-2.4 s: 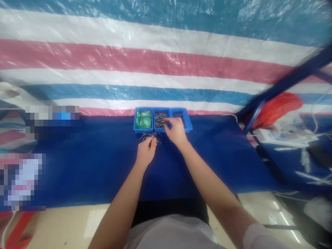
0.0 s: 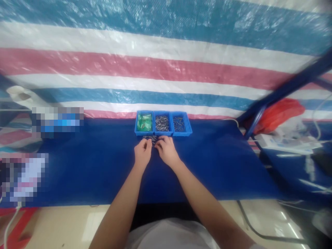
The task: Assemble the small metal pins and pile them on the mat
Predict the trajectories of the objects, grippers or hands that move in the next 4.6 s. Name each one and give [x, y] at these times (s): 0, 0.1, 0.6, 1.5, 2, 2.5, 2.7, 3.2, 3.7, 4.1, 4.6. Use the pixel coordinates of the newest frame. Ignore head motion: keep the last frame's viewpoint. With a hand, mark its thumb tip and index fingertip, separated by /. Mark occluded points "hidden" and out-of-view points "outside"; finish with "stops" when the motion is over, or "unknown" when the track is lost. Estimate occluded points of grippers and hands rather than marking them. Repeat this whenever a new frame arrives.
left hand: [150, 139]/[149, 148] [153, 141]/[151, 142] [155, 143]/[155, 141] [153, 141]/[153, 137] stops

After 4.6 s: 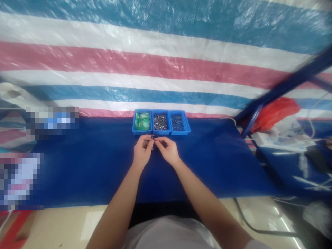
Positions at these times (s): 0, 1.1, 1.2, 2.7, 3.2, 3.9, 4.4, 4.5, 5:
right hand: [156, 141]/[155, 140] [156, 142]/[154, 141] [155, 142]/[154, 141] [157, 141]/[156, 142] [156, 141]/[156, 141] [156, 140]/[156, 141] [156, 141]/[156, 141] [158, 140]/[158, 140] [164, 136]/[163, 130]

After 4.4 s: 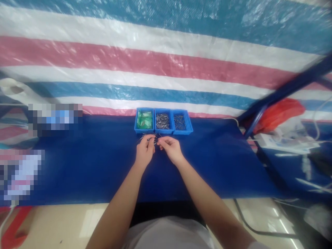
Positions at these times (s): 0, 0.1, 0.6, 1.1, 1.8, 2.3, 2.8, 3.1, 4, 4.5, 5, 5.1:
right hand: [159, 140]/[159, 140] [161, 139]/[160, 139] [166, 135]/[166, 129] [159, 144]/[156, 141] [159, 141]/[159, 136] [158, 141]/[159, 139] [158, 142]/[159, 139] [159, 141]/[160, 137] stops

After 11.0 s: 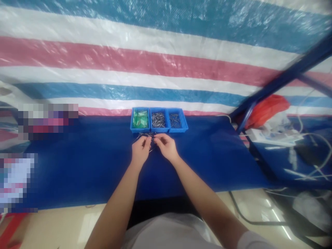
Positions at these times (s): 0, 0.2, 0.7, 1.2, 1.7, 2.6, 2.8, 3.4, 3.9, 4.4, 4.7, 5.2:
right hand: [155, 139]/[154, 138] [153, 140]/[153, 139] [156, 138]/[155, 143] [153, 141]/[152, 141] [154, 140]/[154, 140] [156, 138]/[156, 148] [155, 138]/[155, 146] [152, 142]/[152, 142] [156, 138]/[155, 140] stops

